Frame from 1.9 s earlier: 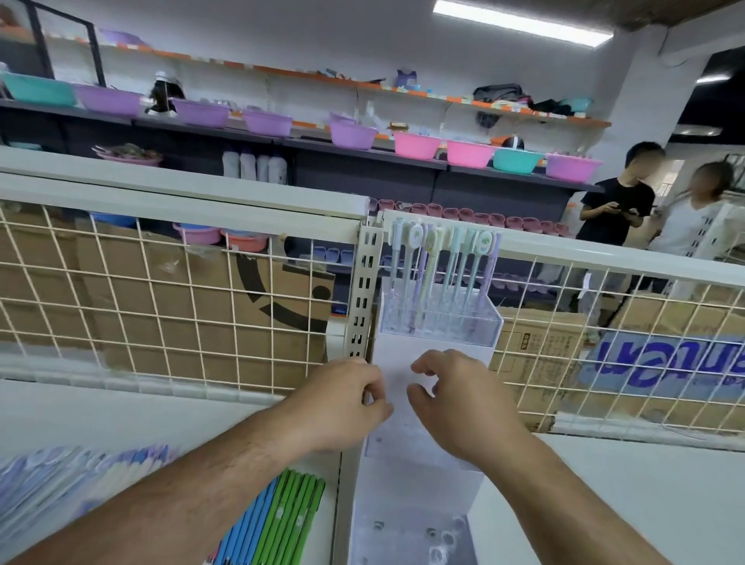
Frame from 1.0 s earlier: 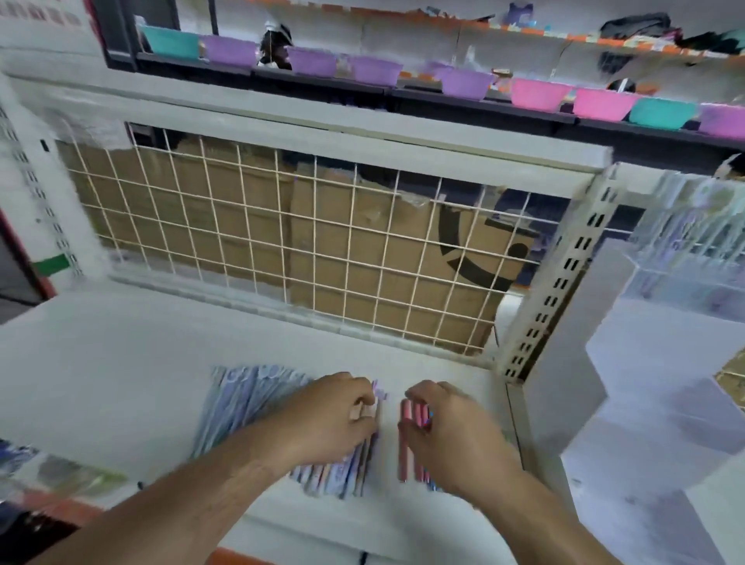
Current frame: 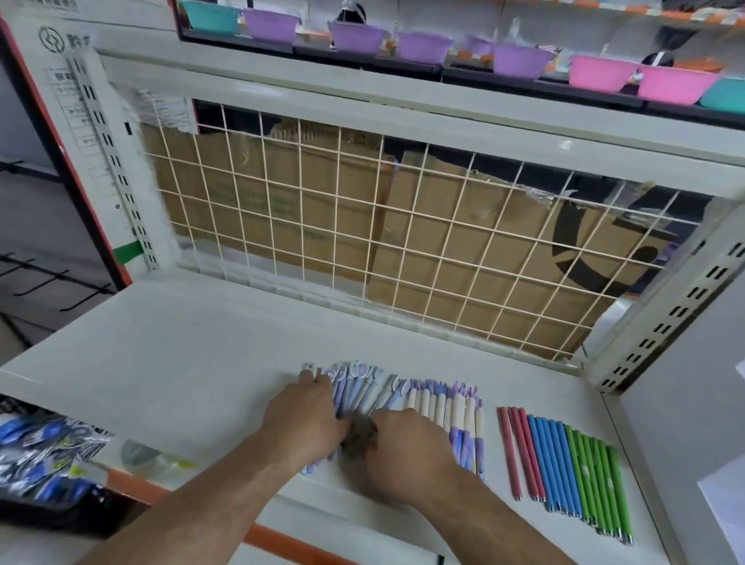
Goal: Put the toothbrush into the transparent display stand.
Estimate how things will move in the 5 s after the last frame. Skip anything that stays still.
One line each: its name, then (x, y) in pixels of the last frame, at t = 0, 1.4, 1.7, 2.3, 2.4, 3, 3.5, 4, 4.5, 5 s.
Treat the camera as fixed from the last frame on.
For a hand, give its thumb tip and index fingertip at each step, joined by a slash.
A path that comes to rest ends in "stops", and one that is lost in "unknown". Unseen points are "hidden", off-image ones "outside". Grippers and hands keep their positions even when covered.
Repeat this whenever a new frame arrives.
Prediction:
purple toothbrush: hidden (344, 379) (372, 373) (510, 369) (540, 367) outside outside outside outside outside
pale blue toothbrush: hidden hidden (366, 357) (495, 359) (528, 364) outside outside outside stops
mint green toothbrush: hidden hidden hidden (485, 359) (515, 361) outside outside outside stops
purple toothbrush: hidden (338, 385) (353, 368) (475, 365) (505, 365) outside outside outside outside outside
left hand: (356, 409)/(326, 386) (337, 390)/(335, 395) (370, 365)/(375, 378) (494, 370)/(505, 381) (524, 372)/(536, 386) outside outside outside outside outside
right hand: (367, 436)/(374, 434) (374, 458)/(378, 465) (377, 403)/(381, 422) (505, 385)/(508, 382) (533, 386)/(541, 389) outside outside outside outside outside

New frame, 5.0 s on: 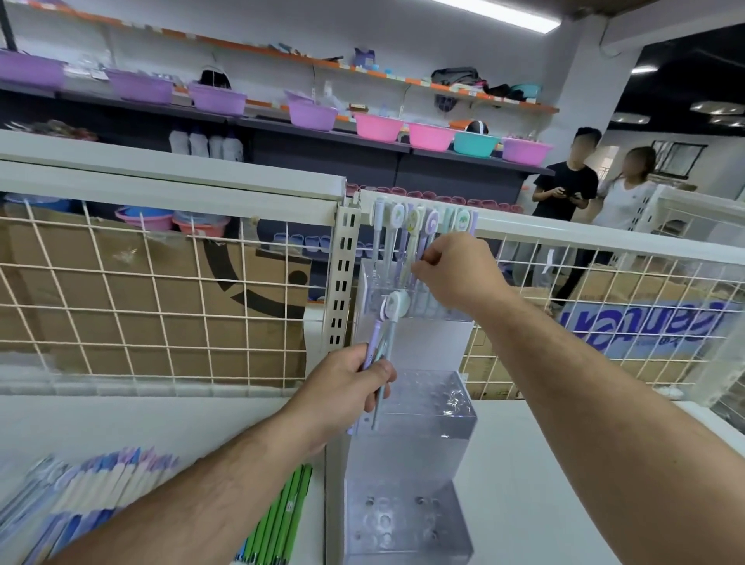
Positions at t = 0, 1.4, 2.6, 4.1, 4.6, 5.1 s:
pale blue toothbrush: (382, 355) (454, 235) (434, 256) stops
mint green toothbrush: (387, 358) (383, 341) (395, 334) (447, 250) (447, 257) (447, 257)
purple toothbrush: (371, 355) (371, 347) (375, 345) (371, 348) (374, 351) (396, 333)
left hand: (384, 360)/(393, 377) (380, 351)/(392, 375) (384, 350)/(397, 374) (379, 336)/(407, 357) (384, 340)/(407, 367) (396, 352)/(405, 382)
right hand: (419, 262)/(430, 283) (449, 229)/(450, 248) (386, 333)/(402, 350) (450, 245)/(450, 264) (415, 285)/(435, 315) (389, 336)/(393, 351)

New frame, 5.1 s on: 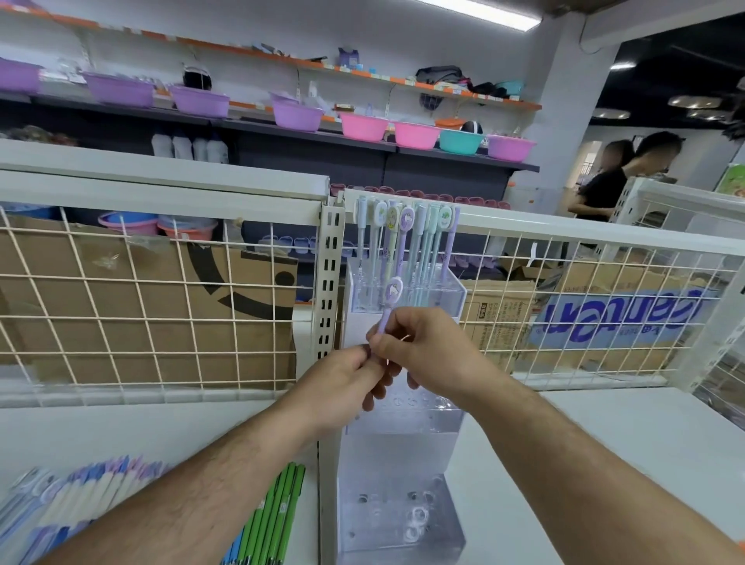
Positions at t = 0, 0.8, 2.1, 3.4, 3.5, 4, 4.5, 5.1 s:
purple toothbrush: (382, 330) (452, 241) (443, 255) stops
left hand: (382, 348)/(392, 377) (388, 365)/(389, 371) (346, 384)/(345, 383) outside outside outside outside (22, 474)/(20, 491)
right hand: (375, 333)/(379, 348) (455, 237)/(452, 259) (366, 382)/(364, 360) outside outside outside outside (31, 453)/(31, 477)

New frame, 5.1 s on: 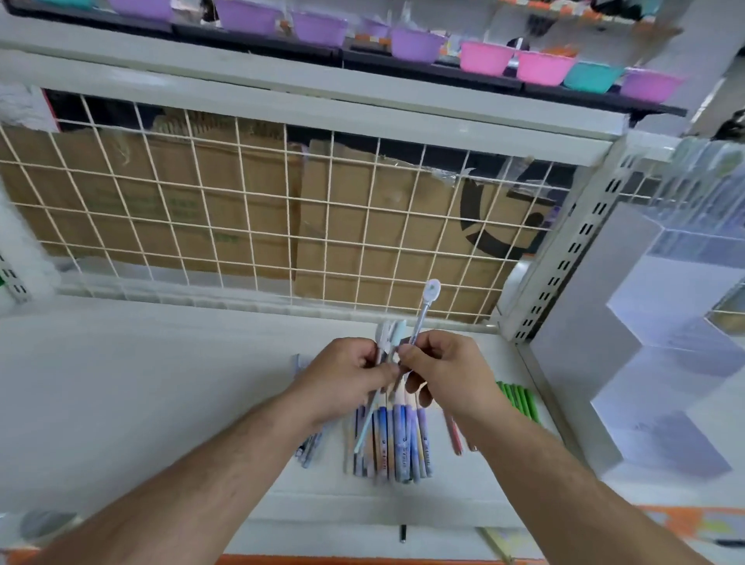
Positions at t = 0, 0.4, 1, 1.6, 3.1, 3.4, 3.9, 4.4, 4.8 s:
light blue toothbrush: (414, 335) (529, 349) (744, 325) outside outside stops
mint green toothbrush: (380, 387) (485, 379) (691, 346) (707, 324) (697, 319) (714, 315) outside (712, 191) (694, 189)
white toothbrush: (378, 373) (479, 379) (690, 351) (705, 323) (695, 318) (702, 319) (680, 326) stops
left hand: (395, 363)/(388, 375) (492, 358)/(497, 368) (684, 324)/(682, 332) (703, 305)/(700, 313) (694, 292)/(702, 305) (693, 288)/(708, 306) (665, 289)/(691, 312) (682, 292)/(700, 319) (683, 291)/(700, 316)
right hand: (403, 347)/(404, 366) (513, 355)/(512, 351) (712, 316)/(708, 332) outside (713, 296)/(719, 309) (705, 291)/(708, 288) outside (716, 180)/(705, 187) (702, 179)/(692, 187)

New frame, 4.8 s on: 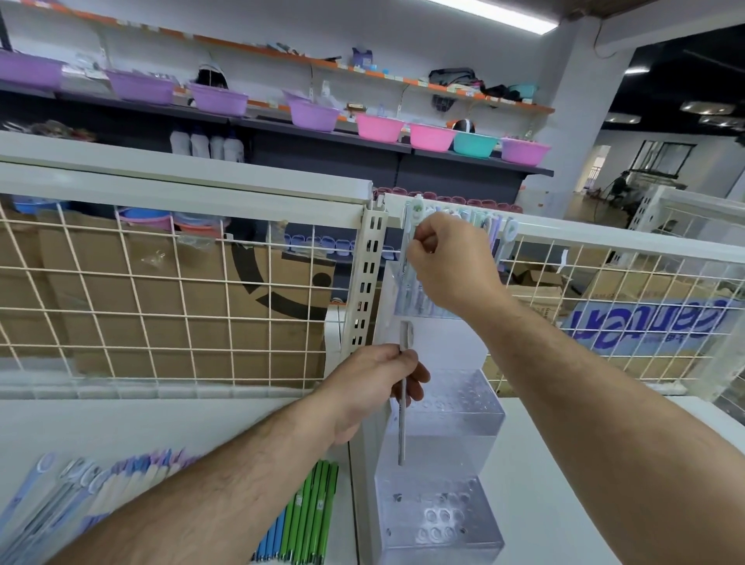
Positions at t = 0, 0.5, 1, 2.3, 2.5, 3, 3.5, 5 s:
white toothbrush: (404, 393) (412, 390) (419, 355) (425, 257) stops
left hand: (412, 351)/(428, 377) (413, 348)/(430, 379) (420, 370)/(429, 384) (425, 393)/(423, 391) (424, 393)/(423, 389) (416, 389)/(413, 382) (351, 410)/(351, 399) (24, 527)/outside
right hand: (420, 240)/(414, 248) (411, 328)/(414, 343) (415, 340)/(421, 352) (429, 258)/(429, 272) (428, 276)/(432, 285) (435, 371)/(434, 351) (376, 397)/(374, 371) (41, 516)/(53, 524)

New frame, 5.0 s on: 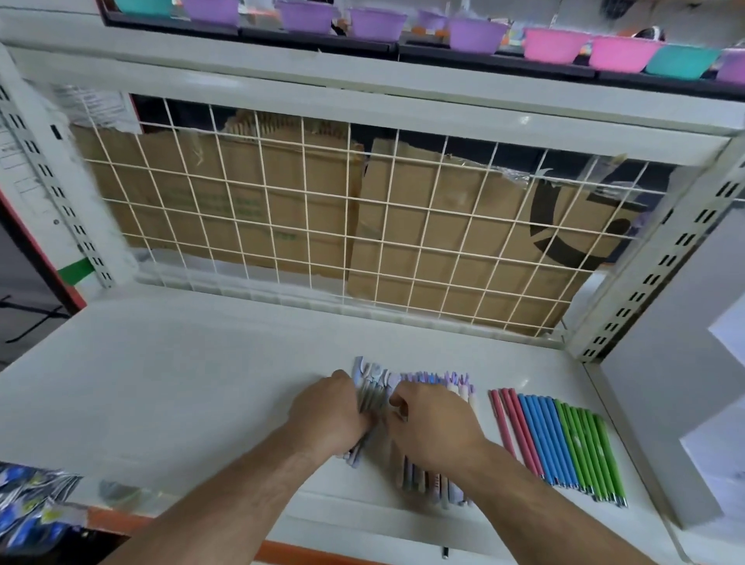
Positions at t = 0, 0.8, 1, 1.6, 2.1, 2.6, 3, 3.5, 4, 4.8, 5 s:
pale blue toothbrush with dark tip: hidden (354, 405) (354, 402) (359, 406) (343, 394) (470, 361) (589, 358) outside outside outside outside
white toothbrush: hidden (345, 405) (344, 405) (346, 411) (336, 400) (460, 362) (584, 361) outside outside outside outside
blue toothbrush: (353, 402) (338, 416) (339, 418) (340, 428) (332, 421) (445, 400) (575, 393) outside outside stops
left hand: (364, 411)/(344, 396) (349, 406)/(340, 408) (346, 404)/(336, 410) (347, 408)/(344, 409) (334, 399)/(334, 396) (465, 369)/(469, 387) (591, 363)/(594, 378) outside outside outside outside
right hand: (394, 407)/(397, 415) (397, 414)/(401, 420) (401, 419)/(404, 425) (403, 427)/(403, 428) (417, 434)/(416, 437) (476, 364)/(472, 377) (597, 350)/(600, 370) outside outside outside outside

